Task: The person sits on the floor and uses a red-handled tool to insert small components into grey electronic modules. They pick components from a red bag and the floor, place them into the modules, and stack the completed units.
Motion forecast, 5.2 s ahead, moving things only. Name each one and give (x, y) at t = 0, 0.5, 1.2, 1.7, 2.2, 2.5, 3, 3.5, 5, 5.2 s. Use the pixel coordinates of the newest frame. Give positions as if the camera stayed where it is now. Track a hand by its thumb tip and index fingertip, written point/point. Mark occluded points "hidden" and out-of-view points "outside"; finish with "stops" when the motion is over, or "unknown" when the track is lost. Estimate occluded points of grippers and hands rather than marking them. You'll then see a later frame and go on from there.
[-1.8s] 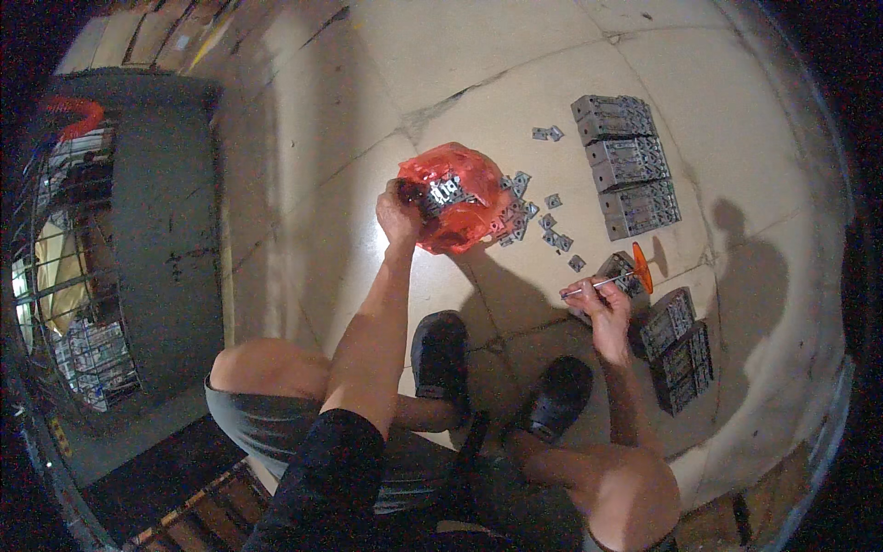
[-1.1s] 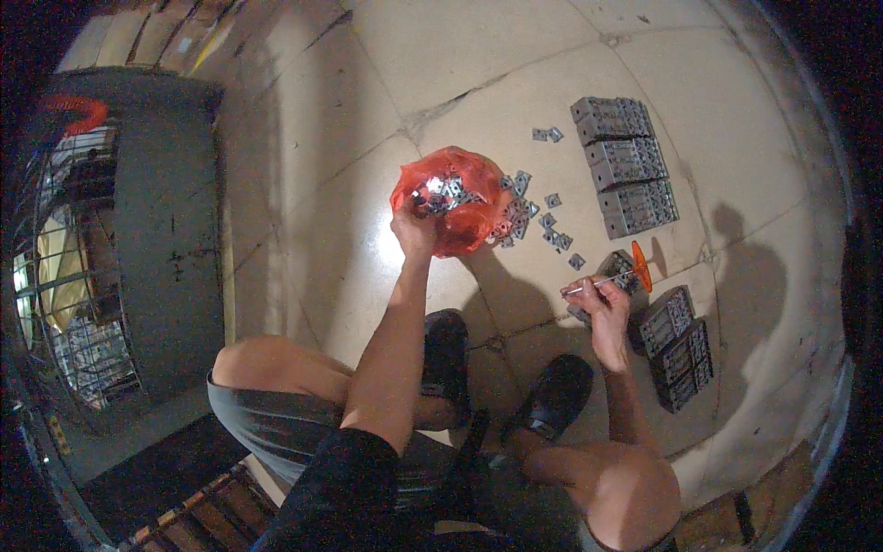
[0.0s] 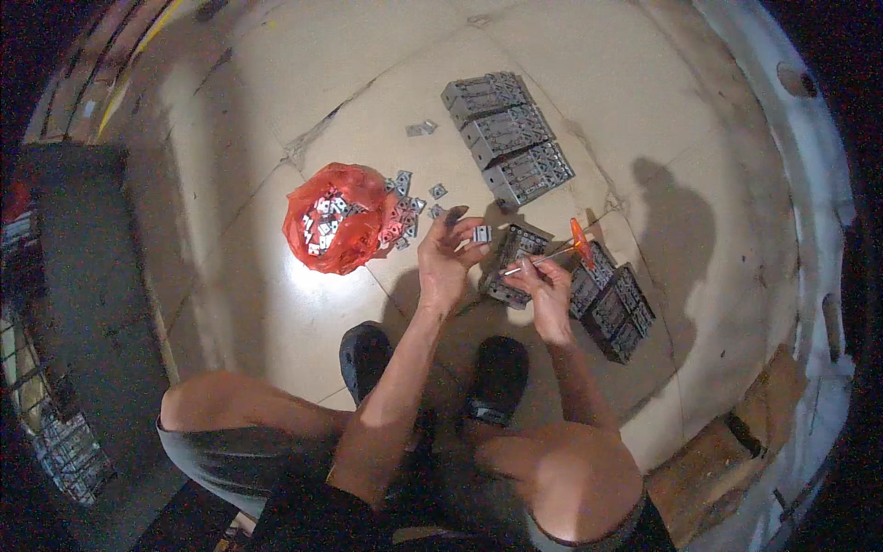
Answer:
red T-handle wrench: (579, 246) (588, 241) (603, 245) (603, 245) (560, 225) (529, 232) (537, 234) (537, 234) hidden hidden
small square metal plate: (480, 235) (482, 246) (489, 257) hidden hidden hidden hidden hidden hidden hidden
left hand: (484, 250)/(466, 209) (470, 245)/(466, 233) (482, 251)/(481, 240) (502, 254)/(490, 247) (502, 256)/(491, 249) (503, 261)/(493, 246) (508, 266)/(495, 250) (506, 264)/(492, 251) (531, 261)/(502, 241) (527, 264)/(500, 241)
right hand: (524, 259)/(516, 261) (533, 256)/(524, 258) (548, 253)/(540, 255) (547, 252)/(540, 252) (520, 242)/(523, 237) (509, 245)/(515, 234) (516, 240)/(516, 231) (517, 243)/(522, 232) (528, 238)/(530, 233) (524, 232)/(529, 228)

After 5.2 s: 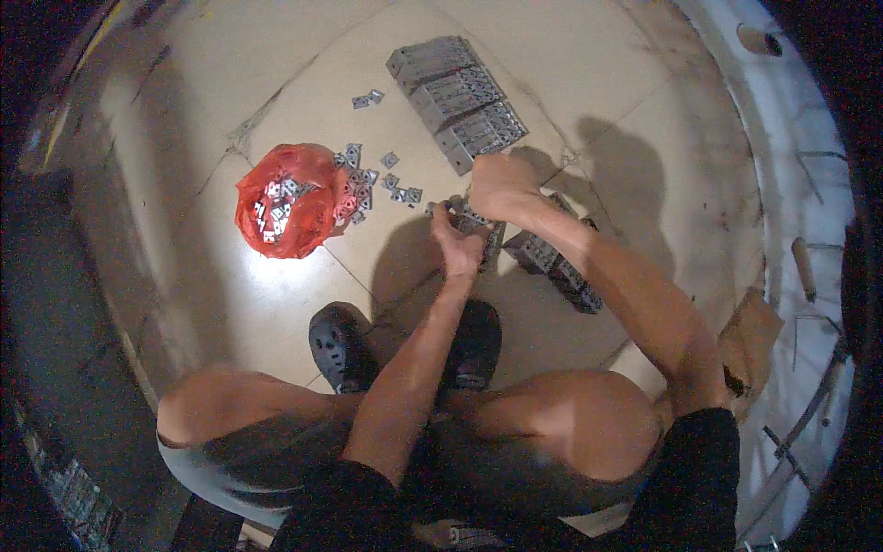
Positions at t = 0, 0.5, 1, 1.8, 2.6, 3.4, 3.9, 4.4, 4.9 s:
red T-handle wrench: hidden hidden (548, 179) (481, 185) (482, 195) (476, 201) (462, 211) (447, 221) (433, 231)
grey electronic module: (479, 232) (484, 228) (488, 232) (476, 227) (459, 237) (465, 227) stops
small square metal plate: hidden hidden hidden hidden hidden hidden (269, 225) (343, 220) (401, 228)
left hand: (487, 225)/(457, 204) (487, 224)/(455, 201) (446, 169)/(435, 154) (454, 242)/(447, 215) (468, 276)/(443, 225) (278, 217)/(273, 205) (290, 218)/(276, 202) (351, 226)/(331, 203) (392, 226)/(392, 214)
right hand: (482, 193)/(486, 188) (488, 175)/(485, 170) (530, 189)/(535, 170) (486, 201)/(489, 185) (460, 203)/(468, 206) (454, 206)/(457, 200) (415, 222)/(419, 211) (418, 219)/(413, 210) (409, 226)/(410, 220)

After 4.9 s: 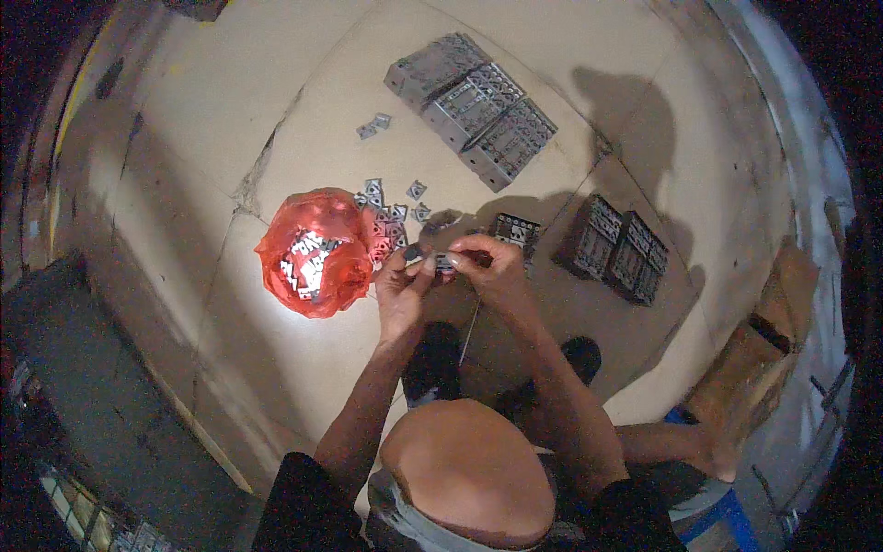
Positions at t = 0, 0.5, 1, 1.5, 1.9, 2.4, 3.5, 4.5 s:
red T-handle wrench: (477, 258) (505, 263) (499, 261) (564, 236) (584, 215) (570, 213) (531, 196) (525, 177)
small square metal plate: (443, 261) (456, 260) (468, 258) hidden hidden hidden hidden hidden
left hand: (434, 261)/(430, 247) (450, 259)/(441, 243) (463, 257)/(455, 235) (490, 225)/(479, 208) (495, 226)/(482, 205) (491, 233)/(484, 202) (486, 228)/(485, 204) (486, 228)/(479, 206)
right hand: (451, 258)/(451, 250) (474, 261)/(473, 251) (477, 261)/(477, 252) (540, 230)/(547, 228) (563, 217)/(574, 196) (554, 214)/(558, 199) (532, 210)/(530, 191) (526, 203)/(526, 185)

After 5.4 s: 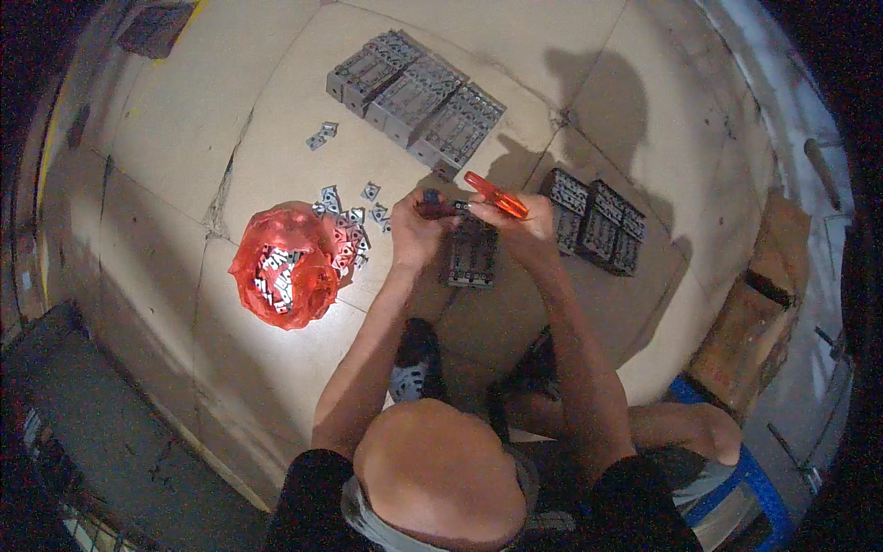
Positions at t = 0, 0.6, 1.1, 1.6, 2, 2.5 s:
red T-handle wrench: (495, 196) (482, 194) (480, 195) (489, 193) (506, 211) (490, 192)
left hand: (456, 221)/(444, 203) (438, 214)/(430, 198) (442, 215)/(436, 208) (442, 217)/(436, 210) (444, 216)/(440, 201) (449, 204)/(448, 192)

